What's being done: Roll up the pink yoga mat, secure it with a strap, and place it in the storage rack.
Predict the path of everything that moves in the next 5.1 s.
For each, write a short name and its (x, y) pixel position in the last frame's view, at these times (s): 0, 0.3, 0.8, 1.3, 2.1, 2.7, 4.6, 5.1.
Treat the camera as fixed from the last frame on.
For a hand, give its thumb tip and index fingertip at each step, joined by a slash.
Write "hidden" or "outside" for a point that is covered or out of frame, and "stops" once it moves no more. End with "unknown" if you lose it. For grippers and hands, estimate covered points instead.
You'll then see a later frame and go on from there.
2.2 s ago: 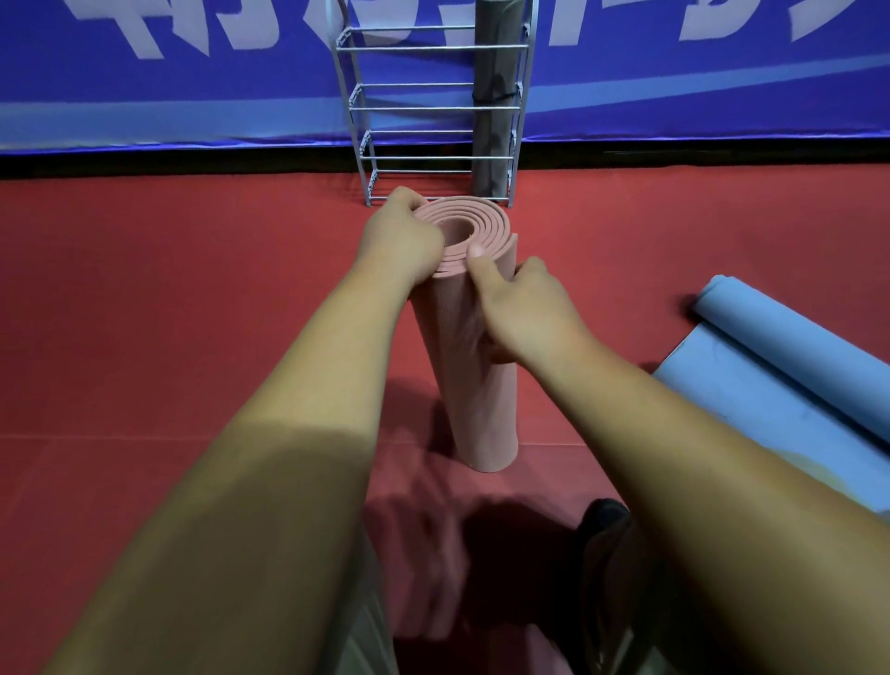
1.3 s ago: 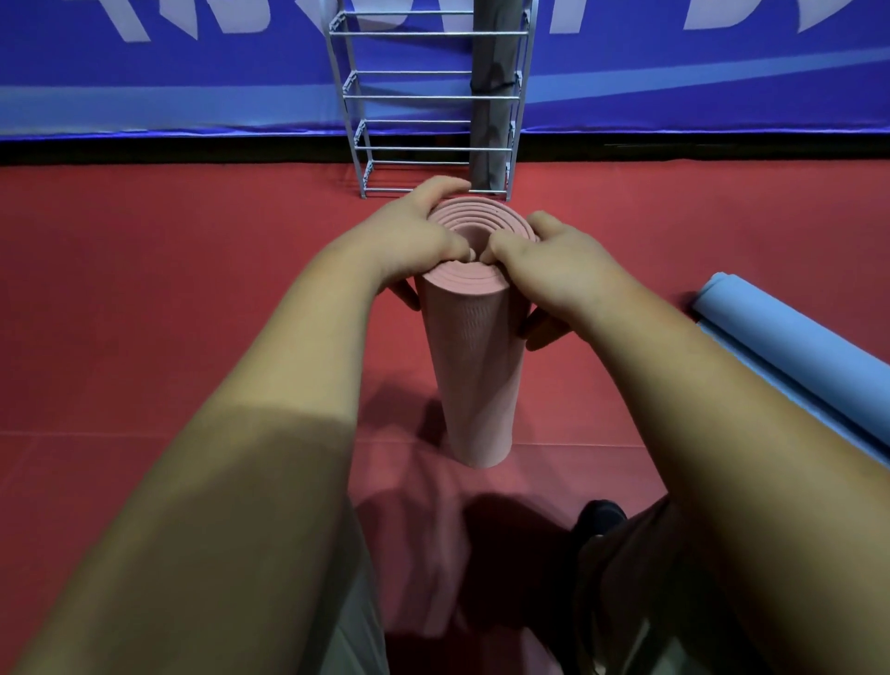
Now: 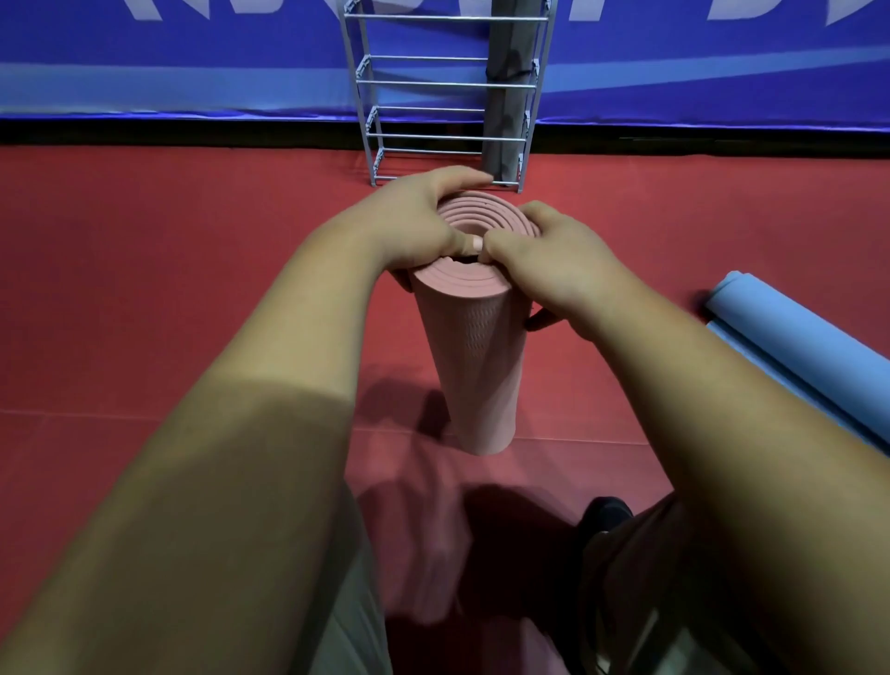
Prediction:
pink yoga mat: (476, 327) (476, 328) (474, 325) (476, 322) (461, 355) (251, 378) hidden hidden
left hand: (485, 253)/(493, 178) (478, 246)/(491, 203) (472, 237)/(485, 197) (475, 242)/(481, 206) (431, 299)/(440, 292) (186, 358)/(200, 331) unknown
right hand: (485, 252)/(490, 242) (484, 239)/(500, 233) (458, 321)/(518, 231) (466, 263)/(473, 254) (457, 313)/(494, 327) (169, 330)/(227, 310) unknown

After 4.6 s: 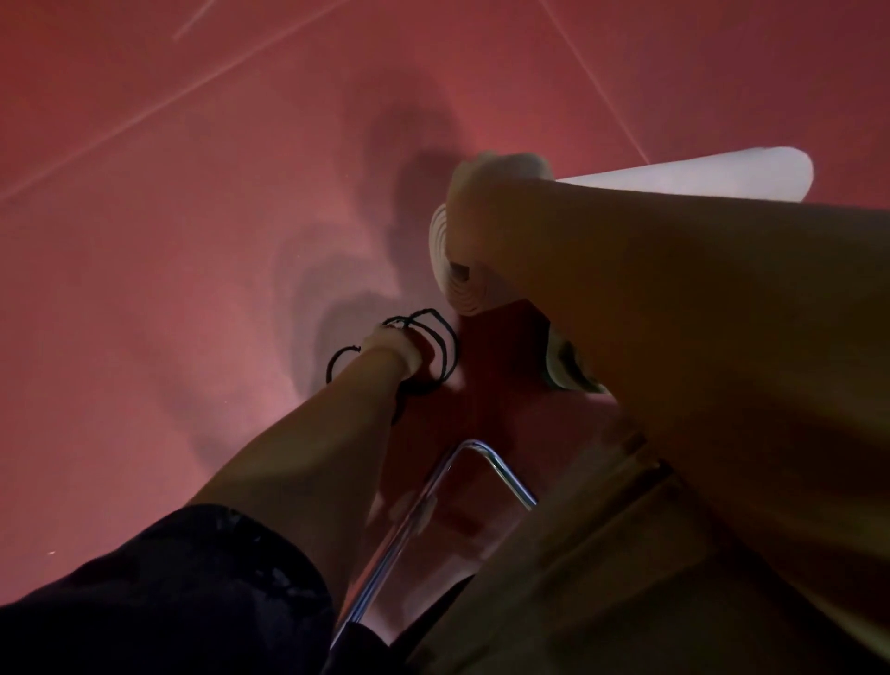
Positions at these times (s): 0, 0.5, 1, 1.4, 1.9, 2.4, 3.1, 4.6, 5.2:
pink yoga mat: hidden hidden (652, 189) (780, 201) outside outside outside outside outside
black elastic strap: hidden hidden (433, 294) (542, 196) outside outside outside outside outside

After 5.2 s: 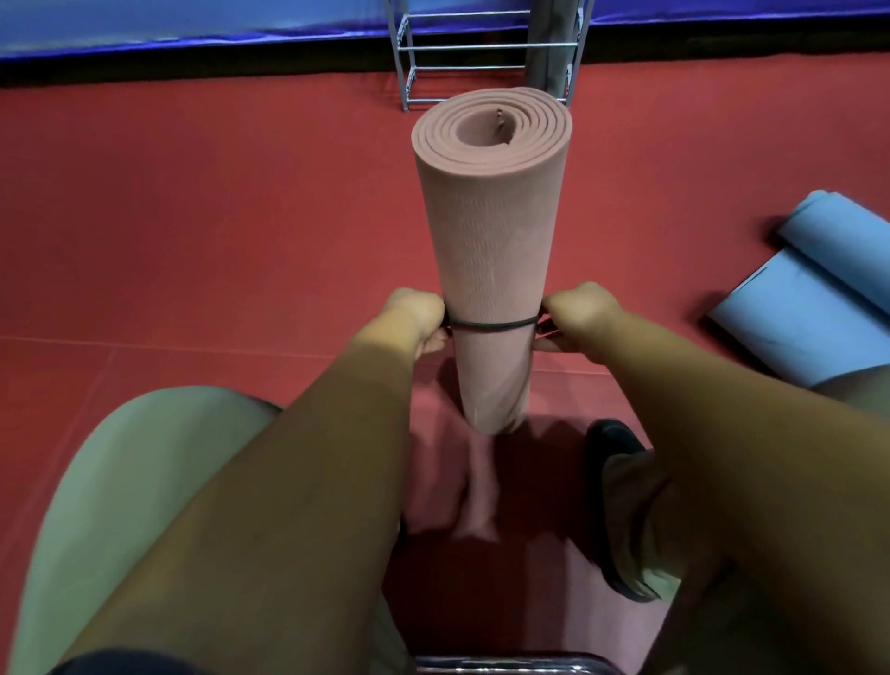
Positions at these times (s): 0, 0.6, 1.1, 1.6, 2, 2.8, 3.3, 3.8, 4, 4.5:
pink yoga mat: (494, 271) (494, 271) (494, 271) (491, 285) (513, 342) (491, 221) (485, 76) outside outside hidden
black elastic strap: (494, 326) (491, 351) (493, 350) (492, 356) (503, 399) (492, 297) (490, 219) (530, 170) outside hidden
right hand: (542, 315)/(542, 314) (537, 340)/(540, 330) (541, 346)/(541, 345) (553, 311)/(548, 320) (526, 137)/(525, 174) (502, 98)/(515, 111) (492, 64)/(505, 77) (564, 40)/(562, 70) outside unknown

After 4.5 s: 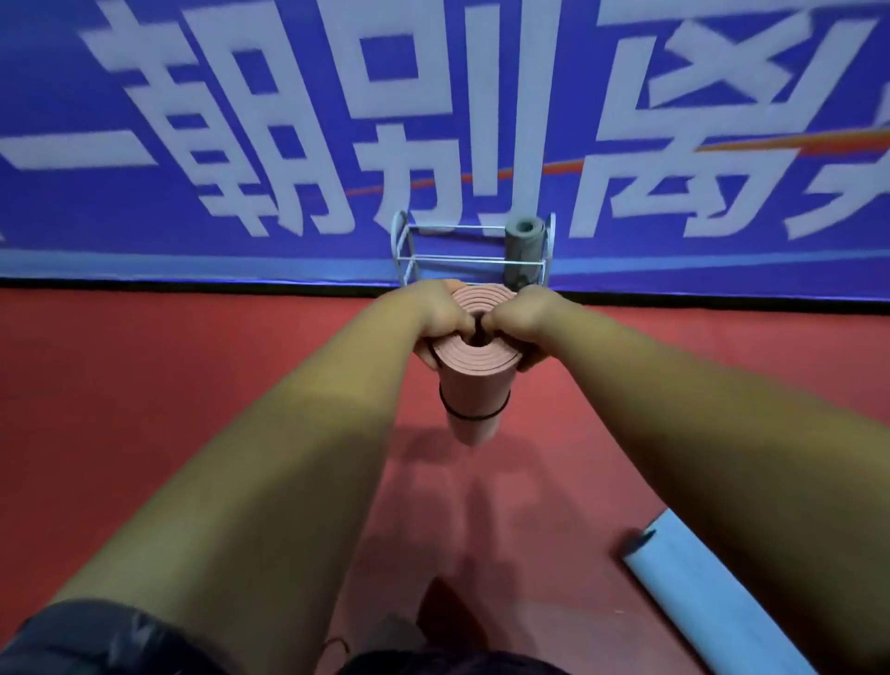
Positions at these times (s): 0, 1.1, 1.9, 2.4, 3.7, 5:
pink yoga mat: (477, 369) (451, 150) (484, 165) (485, 209) (483, 225) (485, 236)
black elastic strap: (474, 415) (443, 192) (482, 198) hidden hidden (484, 261)
left hand: (470, 346)/(477, 316) (439, 79)/(429, 94) (483, 112)/(471, 127) (479, 172)/(469, 173) (479, 177)/(471, 179) (424, 231)/(424, 240)
right hand: (490, 339)/(502, 340) (440, 84)/(462, 88) (485, 113)/(494, 115) (483, 170)/(492, 171) (492, 180)/(502, 185) (433, 207)/(438, 217)

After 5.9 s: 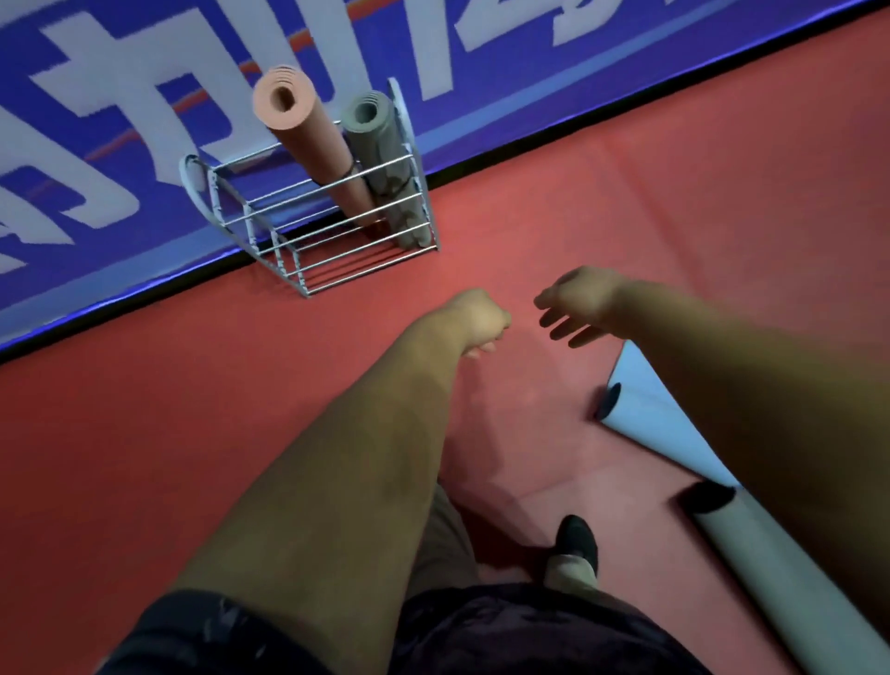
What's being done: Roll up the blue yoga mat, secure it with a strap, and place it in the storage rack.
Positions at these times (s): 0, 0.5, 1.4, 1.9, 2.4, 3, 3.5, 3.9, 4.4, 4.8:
blue yoga mat: (661, 415) (661, 415) (661, 415) (661, 415) (673, 385) (694, 379) (575, 334) (457, 384) (447, 436) (454, 431)
left hand: (501, 322)/(503, 332) (711, 417)/(709, 431) (642, 532)/(649, 546) (699, 537)/(699, 540) (683, 471)/(687, 448) (662, 440)/(673, 430) (555, 428)/(558, 421) (456, 513)/(458, 494) (441, 571)/(440, 542) (453, 583)/(440, 546)
right hand: (539, 303)/(542, 312) (759, 417)/(744, 428) (705, 550)/(694, 551) (743, 564)/(737, 571) (720, 494)/(720, 486) (706, 479)/(722, 446) (602, 438)/(594, 412) (517, 512)/(498, 475) (493, 559)/(487, 529) (495, 557)/(491, 540)

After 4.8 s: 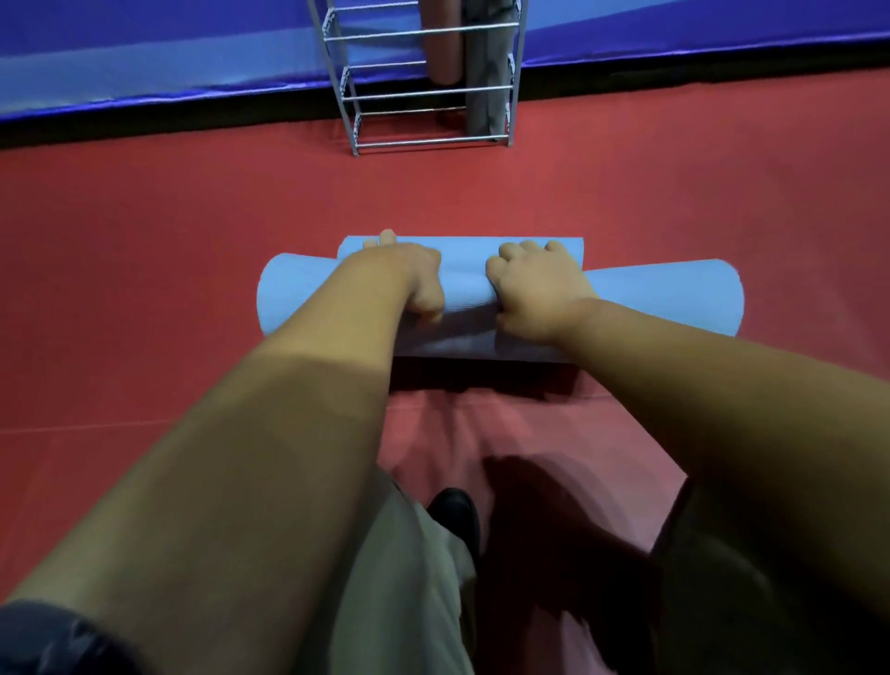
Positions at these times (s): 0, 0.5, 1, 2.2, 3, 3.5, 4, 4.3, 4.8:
blue yoga mat: (470, 295) (506, 299) (501, 305) (482, 334) (474, 340) (480, 343) (484, 347) stops
left hand: (424, 323)/(421, 282) (432, 283)/(454, 251) (451, 346)/(423, 300) (468, 357)/(436, 309) (452, 363)/(438, 303) (457, 362)/(443, 305) (464, 349)/(446, 310) (462, 343)/(439, 309) (458, 347)/(434, 306)
right hand: (504, 310)/(505, 280) (536, 339)/(555, 241) (532, 312)/(515, 279) (510, 354)/(502, 281) (499, 361)/(500, 292) (504, 356)/(507, 299) (504, 348)/(512, 305) (503, 351)/(519, 301) (506, 341)/(518, 299)

